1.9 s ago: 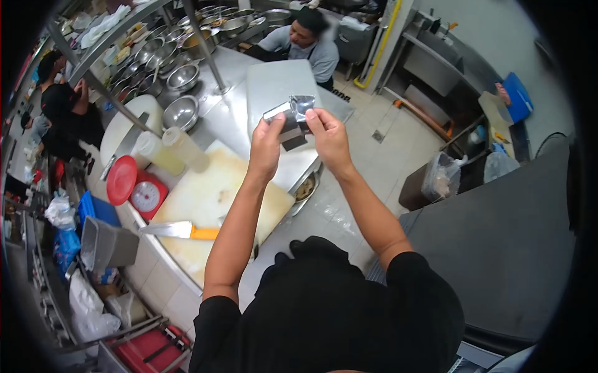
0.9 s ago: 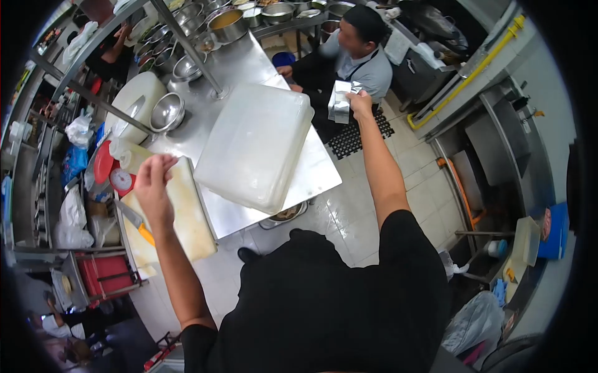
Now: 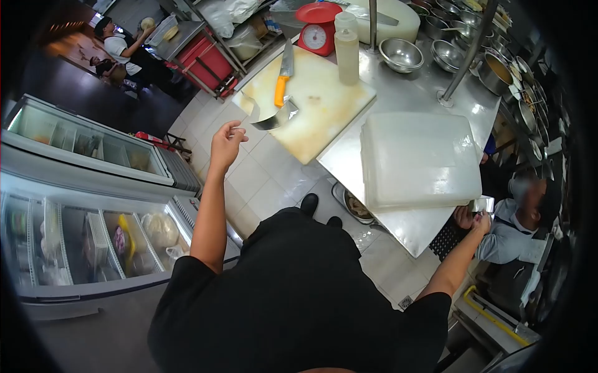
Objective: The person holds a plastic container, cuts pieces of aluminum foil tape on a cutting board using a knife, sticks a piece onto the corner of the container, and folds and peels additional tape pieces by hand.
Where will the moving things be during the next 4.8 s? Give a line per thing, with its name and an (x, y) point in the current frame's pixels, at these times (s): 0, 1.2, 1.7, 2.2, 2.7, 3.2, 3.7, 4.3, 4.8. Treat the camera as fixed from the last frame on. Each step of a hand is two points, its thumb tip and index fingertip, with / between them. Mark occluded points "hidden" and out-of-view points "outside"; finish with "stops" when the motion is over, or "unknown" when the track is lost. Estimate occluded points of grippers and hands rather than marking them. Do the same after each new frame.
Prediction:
folded silver foil tape piece: (483, 205) (486, 103) stops
translucent plastic container: (420, 160) (420, 160) (420, 160) (420, 160) (416, 157) (419, 172) (400, 177) (395, 179) (400, 179)
left hand: (243, 130)/(241, 123) (55, 180)/(83, 161) (60, 185)/(79, 184) (285, 140)/(288, 115) (354, 190)/(345, 173) (352, 183)/(349, 169) (380, 216)/(398, 219) (358, 202)/(372, 201) (373, 215)/(404, 213)

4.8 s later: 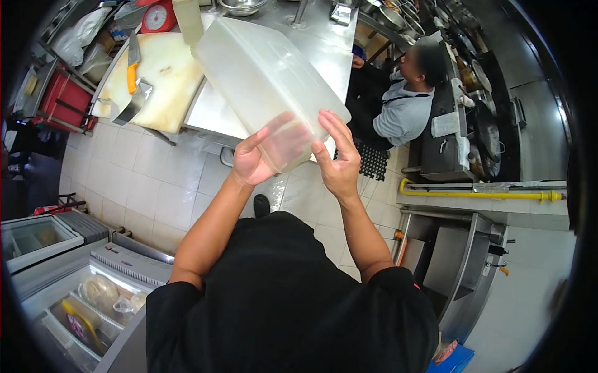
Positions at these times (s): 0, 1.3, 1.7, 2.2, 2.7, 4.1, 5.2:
translucent plastic container: (271, 91) (276, 100) (276, 73) (281, 65) (269, 60) (271, 76) (277, 82)
left hand: (255, 128)/(288, 113) (252, 136)/(271, 130) (251, 94)/(272, 85) (255, 76)/(275, 65) (256, 73)/(275, 64) (253, 105)/(271, 103) (249, 126)/(267, 136)
right hand: (308, 146)/(318, 121) (288, 163)/(292, 137) (289, 129)/(311, 89) (299, 102)/(312, 71) (294, 98)/(308, 67) (291, 122)/(293, 116) (267, 137)/(276, 136)

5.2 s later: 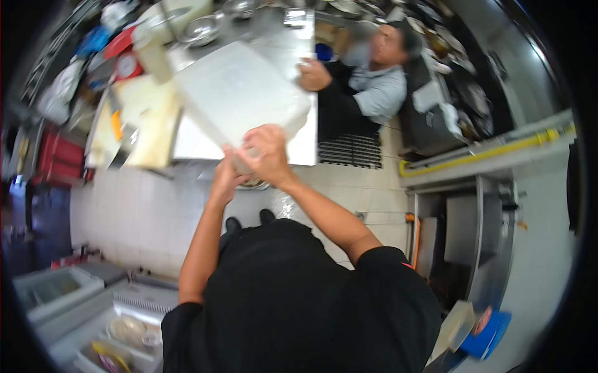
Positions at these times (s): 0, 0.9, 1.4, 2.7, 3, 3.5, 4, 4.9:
long silver foil tape strip: (121, 154) (121, 154) (121, 154) (121, 154) (121, 154) (121, 154) (121, 154) (107, 151)
left hand: (226, 146)/(246, 152) (244, 159)/(233, 138) (242, 140)/(233, 129) (240, 141)/(237, 123) (239, 139)/(236, 123) (218, 142)/(216, 123) (90, 173)/(81, 167) (74, 157)/(78, 153)
right hand: (241, 153)/(249, 149) (256, 147)/(256, 143) (258, 138)/(261, 137) (303, 79)/(302, 80) (302, 81)/(298, 88) (316, 77)/(313, 77) (203, 98)/(201, 98) (97, 157)/(100, 143)

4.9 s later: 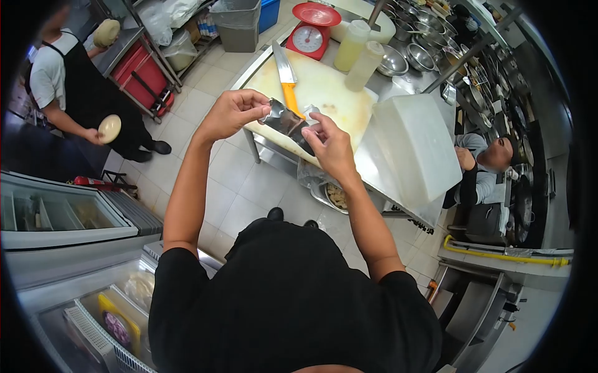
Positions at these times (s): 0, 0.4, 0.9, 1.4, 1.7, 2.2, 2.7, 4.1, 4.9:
long silver foil tape strip: (289, 125) (337, 151) (368, 178) (372, 200) (378, 215) (412, 209) (414, 200) (413, 199) (406, 207)
left hand: (269, 110)/(270, 107) (318, 117)/(317, 114) (366, 145)/(367, 137) (377, 173)/(380, 160) (380, 192)/(382, 179) (412, 196)/(410, 192) (417, 185)/(417, 180) (417, 186)/(416, 182) (414, 190)/(412, 186)
right hand: (304, 133)/(310, 119) (367, 153)/(364, 145) (403, 188)/(393, 182) (402, 211)/(397, 201) (404, 233)/(403, 229) (435, 230)/(436, 229) (434, 222)/(436, 222) (434, 223)/(434, 222) (429, 227)/(426, 228)

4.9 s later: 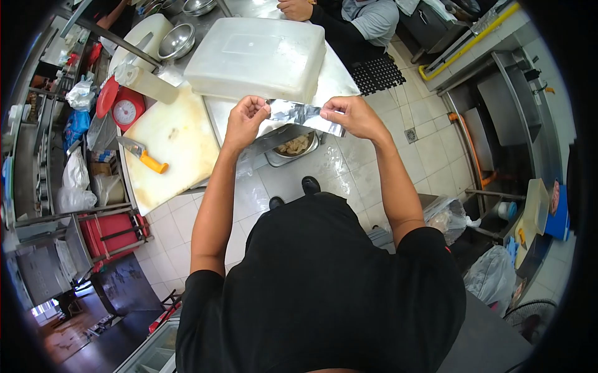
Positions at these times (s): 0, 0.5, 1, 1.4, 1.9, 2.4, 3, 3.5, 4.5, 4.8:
long silver foil tape strip: (302, 116) (303, 137) (299, 140) (300, 124) (296, 143) (327, 139) (308, 126) (338, 118) (296, 123) (286, 118)
left hand: (269, 107)/(265, 106) (259, 128)/(258, 124) (262, 133)/(258, 126) (268, 113)/(264, 106) (274, 118)/(271, 111) (261, 124)/(257, 118) (273, 121)/(274, 122) (261, 113)/(259, 115) (268, 96)/(272, 80) (279, 99)/(285, 84)
right hand: (323, 114)/(327, 116) (322, 129)/(328, 138) (320, 133)/(322, 137) (311, 122)/(310, 120) (295, 139)/(298, 143) (331, 122)/(329, 131) (313, 113)/(309, 117) (344, 103)/(339, 110) (302, 110)/(300, 122) (290, 103)/(292, 119)

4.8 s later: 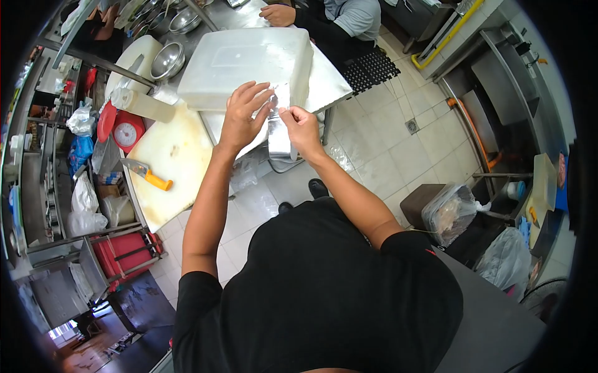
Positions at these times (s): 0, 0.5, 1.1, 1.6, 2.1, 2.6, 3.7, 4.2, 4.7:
long silver foil tape strip: (278, 124) (278, 123) (274, 126) (268, 141) (253, 155) (206, 164) (177, 258) (162, 267) (178, 244)
left hand: (270, 106)/(273, 91) (273, 106)/(278, 92) (260, 103)/(251, 87) (255, 118)/(253, 120) (237, 129)/(236, 129) (169, 158)/(171, 157) (148, 287)/(150, 285) (131, 275)/(132, 273) (151, 229)/(153, 225)
right hand: (281, 109)/(285, 124) (281, 109)/(283, 123) (276, 118)/(280, 130) (276, 138)/(272, 141) (259, 146)/(258, 147) (239, 174)/(239, 173) (204, 232)/(210, 230) (202, 238)/(198, 228) (172, 241)/(175, 238)

